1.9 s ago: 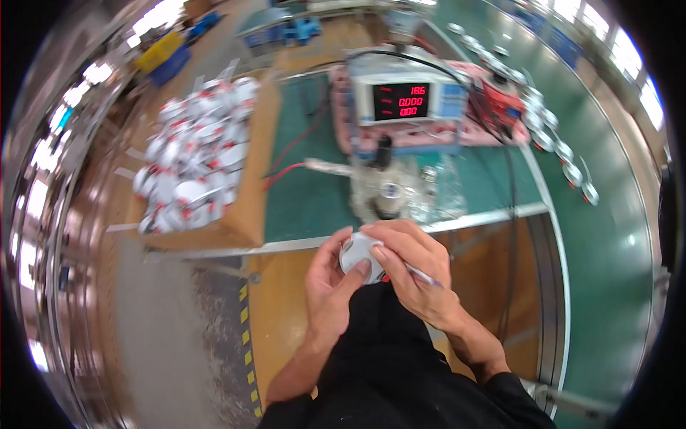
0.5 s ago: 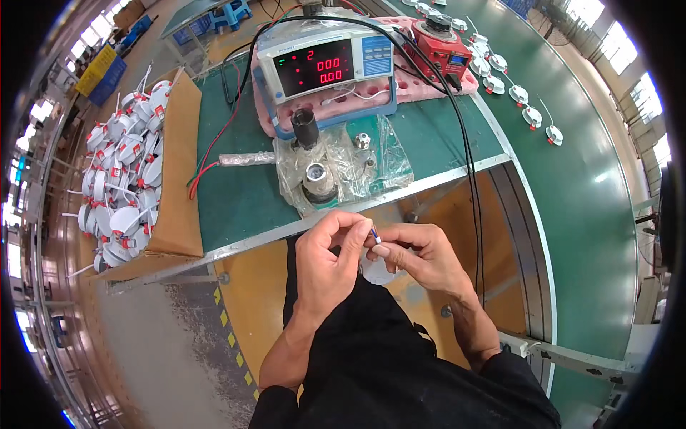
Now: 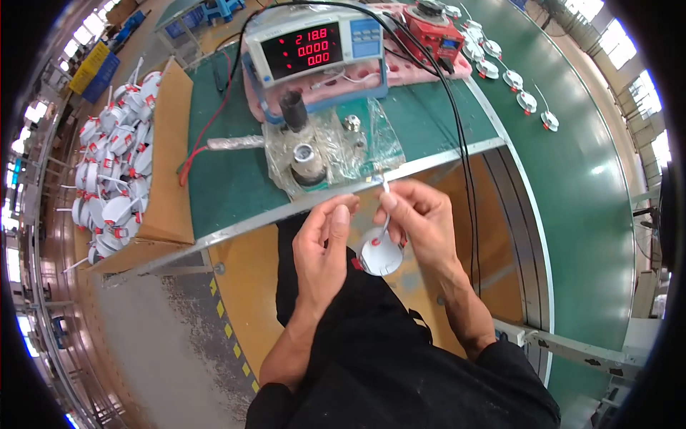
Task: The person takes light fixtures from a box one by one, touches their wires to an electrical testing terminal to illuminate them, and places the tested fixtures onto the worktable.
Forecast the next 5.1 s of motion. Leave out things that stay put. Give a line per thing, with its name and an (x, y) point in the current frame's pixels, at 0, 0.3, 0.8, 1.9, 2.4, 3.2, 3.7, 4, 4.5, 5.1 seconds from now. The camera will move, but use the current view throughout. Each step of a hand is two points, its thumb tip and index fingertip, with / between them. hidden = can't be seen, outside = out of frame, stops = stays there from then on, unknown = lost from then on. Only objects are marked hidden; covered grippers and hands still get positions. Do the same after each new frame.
white round downlight with red clips: (379, 252) (393, 246) (402, 209) (401, 201) (400, 202) (401, 201) (401, 202) (397, 203) (398, 205) (538, 112)
left hand: (347, 214)/(352, 201) (398, 254)/(397, 217) (409, 212)/(413, 189) (405, 203)/(409, 177) (403, 203)/(407, 179) (403, 202)/(409, 178) (403, 200)/(409, 178) (401, 200)/(407, 179) (393, 199)/(399, 184) (149, 263)/(144, 244)
right hand: (386, 197)/(376, 198) (402, 168)/(391, 172) (376, 138)/(386, 155) (369, 143)/(375, 149) (368, 140)/(379, 147) (369, 139)/(378, 147) (369, 140)/(379, 146) (367, 141)/(375, 148) (378, 139)/(385, 150) (501, 143)/(494, 141)

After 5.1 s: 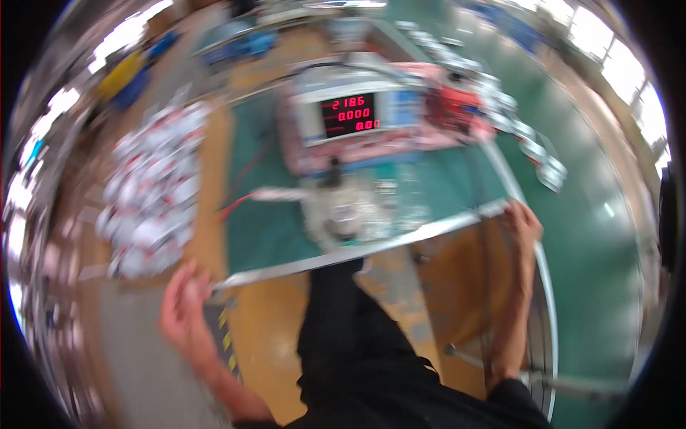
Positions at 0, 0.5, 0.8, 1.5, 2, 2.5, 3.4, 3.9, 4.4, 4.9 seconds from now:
white round downlight with red clips: (150, 232) (152, 231) (158, 235) (354, 316) (413, 310) (410, 305) (427, 278) (436, 252) stops
left hand: (187, 288)/(182, 269) (154, 234)/(147, 215) (162, 232)/(155, 211) (351, 343)/(374, 333) (374, 334)/(383, 326) (362, 252)/(366, 257) (429, 287)/(430, 257) (437, 257)/(442, 237) (436, 256)/(441, 236) (434, 256)/(436, 233)
right hand: (516, 204)/(510, 201) (470, 216)/(461, 214) (450, 225)/(442, 225) (379, 268)/(362, 260) (393, 283)/(375, 280) (391, 277)/(382, 278) (419, 211)/(412, 228) (400, 202)/(405, 214) stops

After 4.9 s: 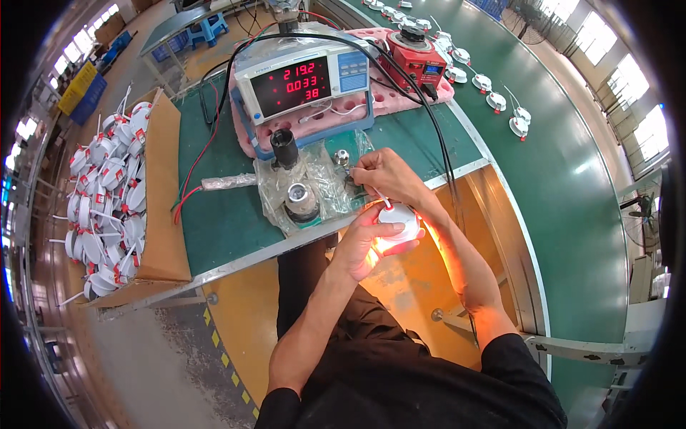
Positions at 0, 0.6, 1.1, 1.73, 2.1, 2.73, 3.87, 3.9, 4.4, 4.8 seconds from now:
white round downlight with red clips: (398, 223) (397, 224) (398, 223) (397, 223) (401, 215) (553, 151) stops
white round downlight with red clips: (136, 198) (136, 198) (136, 198) (136, 198) (136, 198) (137, 201) (309, 231) (330, 236) (369, 292) (367, 279)
left hand: (399, 227)/(399, 202) (399, 227)/(397, 204) (399, 226)/(401, 202) (399, 223)/(400, 203) (391, 234)/(382, 210) (148, 209)/(140, 183) (291, 259)/(275, 207) (314, 269)/(304, 214) (308, 239)/(318, 236) (336, 251)/(335, 248)
right hand: (357, 176)/(366, 186) (356, 176)/(366, 187) (360, 177)/(366, 187) (360, 177)/(365, 185) (397, 148)/(398, 159) (485, 152)/(483, 140) (296, 287)/(269, 271) (303, 288)/(282, 276) (346, 267)/(339, 265) (357, 242)/(350, 244)

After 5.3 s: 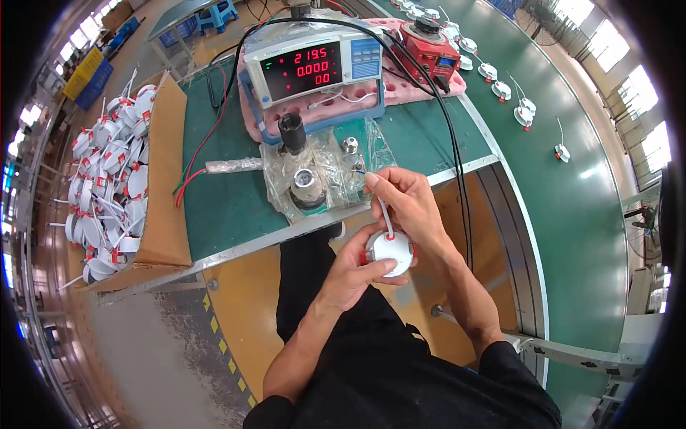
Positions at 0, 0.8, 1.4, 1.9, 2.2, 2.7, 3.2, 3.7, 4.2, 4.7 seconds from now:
white round downlight with red clips: (389, 253) (399, 216) (399, 218) (400, 218) (399, 218) (399, 217) (399, 220) (399, 216) (543, 119) (543, 119)
white round downlight with red clips: (129, 245) (129, 245) (129, 245) (129, 245) (129, 245) (129, 245) (129, 245) (129, 245) (129, 245) (162, 235)
left hand: (391, 262)/(392, 226) (403, 222)/(409, 199) (403, 221)/(409, 199) (405, 221)/(409, 201) (404, 220)/(408, 200) (406, 221)/(408, 199) (405, 222)/(409, 201) (400, 220)/(395, 198) (105, 246)/(95, 237) (119, 241)/(137, 221)
right hand: (370, 179)/(367, 196) (364, 164)/(370, 174) (363, 166)/(370, 177) (363, 164)/(370, 175) (362, 164)/(370, 175) (362, 164)/(371, 175) (363, 164)/(372, 177) (384, 148)/(385, 158) (539, 153)/(540, 145) (348, 202)/(340, 174)

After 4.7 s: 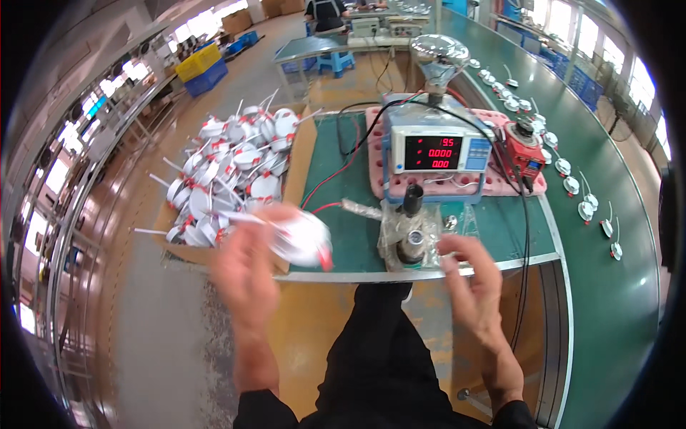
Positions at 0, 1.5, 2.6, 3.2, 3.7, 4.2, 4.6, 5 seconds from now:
white round downlight with red clips: (300, 238) (441, 320) (476, 292) stops
left hand: (264, 226)/(283, 218) (429, 291)/(427, 291) (479, 294)/(487, 276) stops
right hand: (447, 262)/(448, 240) (449, 274)/(436, 281) (456, 237)/(458, 248) stops

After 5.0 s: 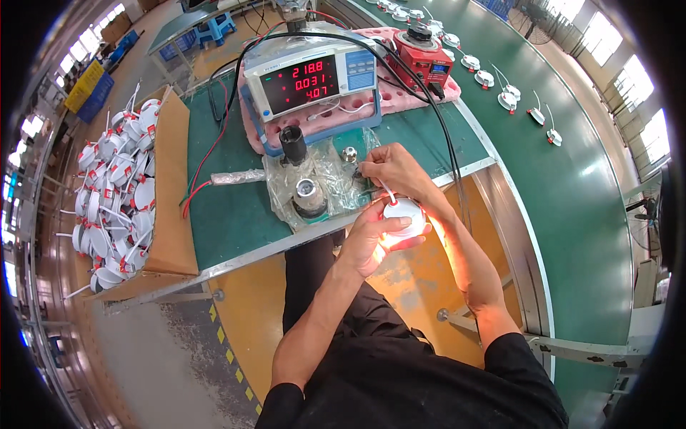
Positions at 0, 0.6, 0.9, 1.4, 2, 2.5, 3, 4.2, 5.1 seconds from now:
white round downlight with red clips: (403, 218) (403, 218) (404, 218) (402, 220) (541, 146) stops
white round downlight with red clips: hidden hidden hidden hidden hidden (69, 204) (344, 298) (367, 279) (404, 226)
left hand: (406, 221)/(409, 199) (405, 221)/(408, 202) (407, 221)/(409, 201) (402, 222)/(401, 202) (89, 257)/(79, 251) (76, 211)/(59, 189) (340, 282)/(344, 268) (339, 244)/(335, 226) (399, 226)/(408, 205)
right hand: (368, 171)/(374, 180) (366, 171)/(373, 179) (366, 172)/(374, 181) (368, 167)/(373, 178) (518, 152)/(517, 143) (410, 185)/(405, 179) (310, 292)/(292, 275) (360, 212)/(345, 227) (368, 168)/(374, 184)

